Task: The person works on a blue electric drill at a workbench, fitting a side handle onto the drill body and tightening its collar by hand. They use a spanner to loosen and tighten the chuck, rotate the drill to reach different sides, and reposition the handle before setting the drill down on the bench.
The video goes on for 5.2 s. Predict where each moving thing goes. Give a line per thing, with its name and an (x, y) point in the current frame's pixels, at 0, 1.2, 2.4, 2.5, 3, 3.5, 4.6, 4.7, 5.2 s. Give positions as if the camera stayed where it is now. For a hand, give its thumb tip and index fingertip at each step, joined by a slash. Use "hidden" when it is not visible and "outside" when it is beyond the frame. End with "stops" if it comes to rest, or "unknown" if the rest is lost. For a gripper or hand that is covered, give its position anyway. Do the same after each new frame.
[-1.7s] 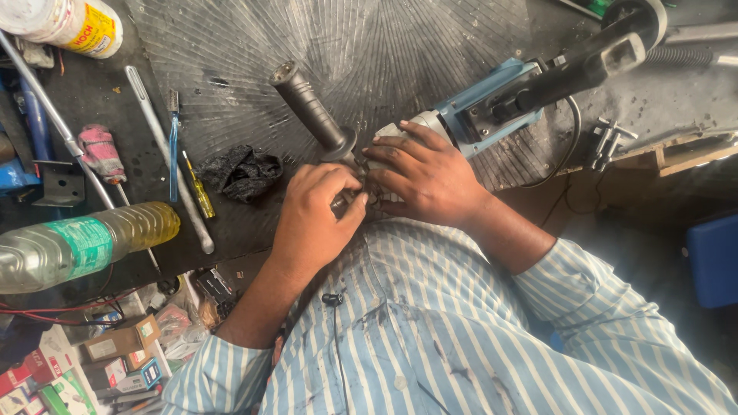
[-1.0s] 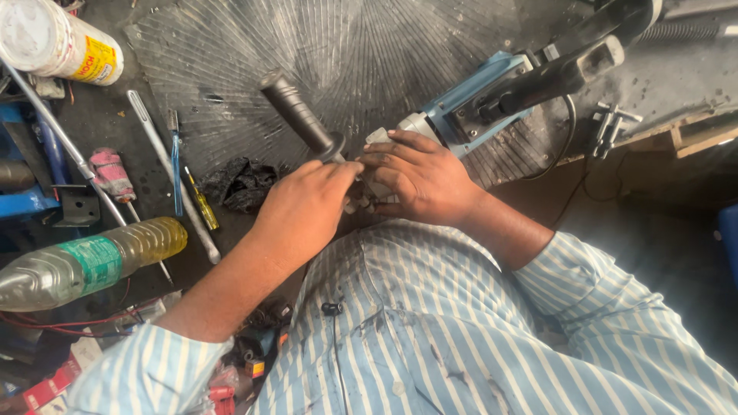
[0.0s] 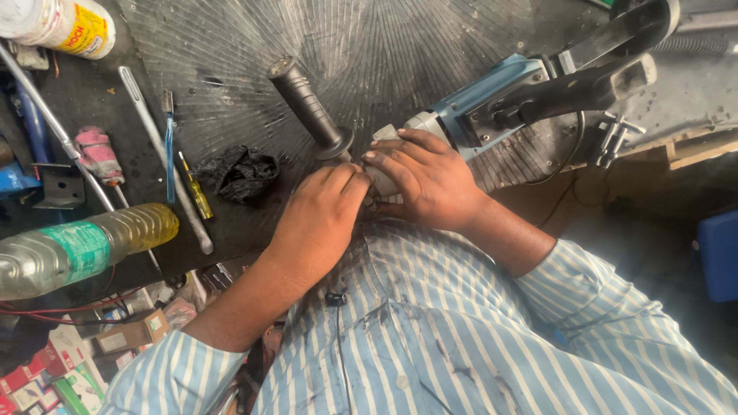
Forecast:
blue electric drill with side handle: (479, 113) (455, 103) (459, 97) (456, 99) (449, 106) (443, 111) (453, 111) (452, 111) (457, 109)
left hand: (350, 198)/(362, 179) (362, 202)/(311, 151) (374, 181)/(326, 133) (374, 183)/(328, 130) (374, 183)/(334, 132) (375, 180)/(325, 130) (373, 173)/(325, 134) (374, 174)/(327, 134) (374, 178)/(337, 132)
right hand: (373, 211)/(368, 153) (317, 150)/(317, 118) (355, 195)/(350, 169) (355, 195)/(354, 165) (362, 182)/(358, 166) (366, 190)/(390, 156) (362, 179)/(357, 162) (360, 178)/(354, 159) (365, 175)/(365, 156)

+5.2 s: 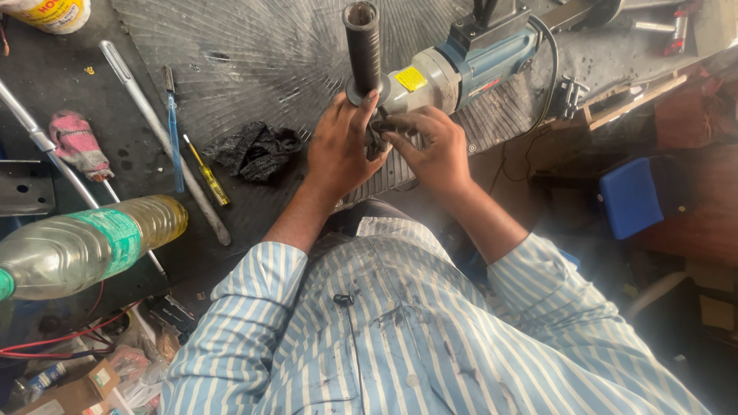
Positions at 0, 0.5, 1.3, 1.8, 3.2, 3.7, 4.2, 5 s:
left hand: (388, 144)/(374, 89) (387, 151)/(375, 92) (388, 148)/(376, 95) (385, 149)/(374, 99) (387, 149)/(364, 100) stops
right hand: (389, 137)/(390, 117) (382, 138)/(391, 130) (377, 142)/(390, 109) (373, 138)/(386, 113) (392, 138)/(369, 138) (380, 148)/(375, 122) (377, 146)/(375, 123) (381, 146)/(371, 128)

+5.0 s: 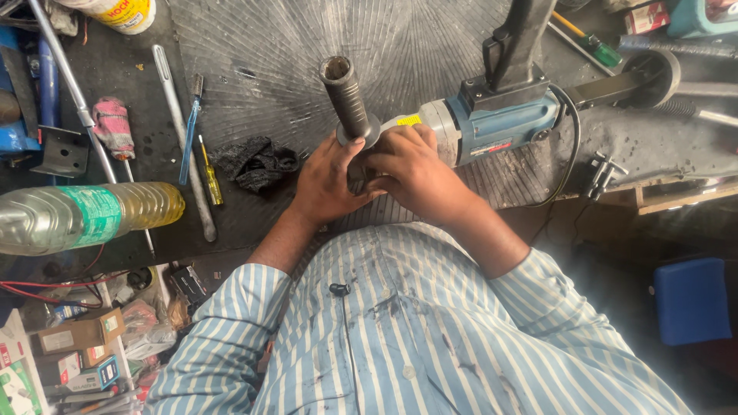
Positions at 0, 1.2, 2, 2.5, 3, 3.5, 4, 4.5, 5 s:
right hand: (373, 187)/(365, 168) (378, 183)/(359, 169) (364, 183)/(366, 163) (377, 192)/(362, 173) (379, 193)/(359, 181) (360, 180)/(369, 157) (371, 185)/(367, 166) (378, 192)/(360, 173) (374, 191)/(369, 161)

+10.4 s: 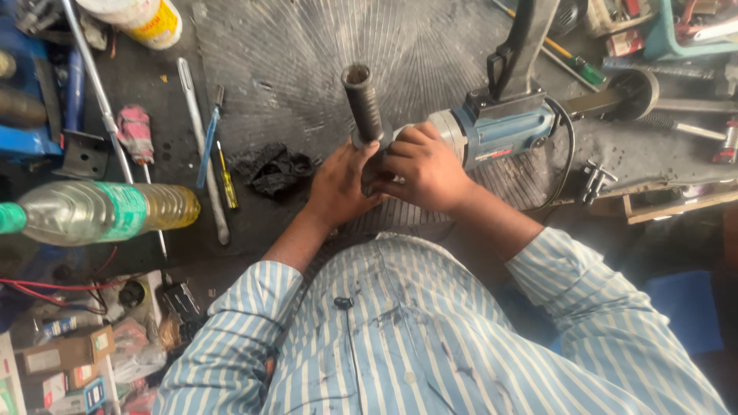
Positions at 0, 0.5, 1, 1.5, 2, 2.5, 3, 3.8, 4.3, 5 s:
left hand: (393, 191)/(375, 141) (396, 196)/(375, 143) (387, 185)/(374, 144) (389, 202)/(354, 126) (393, 197)/(369, 147) stops
right hand: (380, 186)/(382, 171) (399, 188)/(378, 180) (373, 178)/(388, 169) (415, 188)/(425, 152) (387, 198)/(395, 171) (377, 185)/(388, 177) (382, 195)/(382, 168) (372, 187)/(386, 166) (403, 186)/(377, 177) (380, 195)/(396, 170)

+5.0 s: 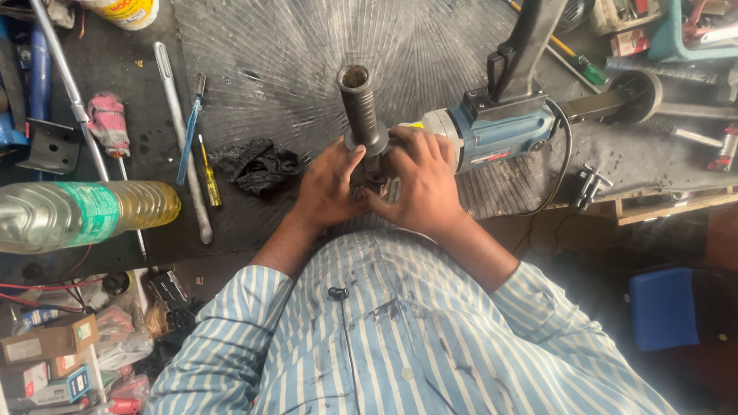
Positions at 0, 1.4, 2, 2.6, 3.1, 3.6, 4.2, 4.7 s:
blue electric drill with side handle: (485, 133) (489, 132) (496, 155) (498, 162) stops
left hand: (381, 189)/(361, 147) (382, 198)/(352, 142) (348, 201)/(347, 144) (385, 205)/(385, 179) (391, 205)/(367, 176) (389, 210)/(391, 187) (389, 187)/(396, 179) (391, 185)/(392, 181)
right hand: (372, 195)/(389, 170) (407, 174)/(417, 146) (555, 121)/(571, 111) (574, 197)/(590, 187) (571, 196)/(588, 186) (581, 193)/(599, 187) (589, 195)/(607, 186) (582, 195)/(599, 187)

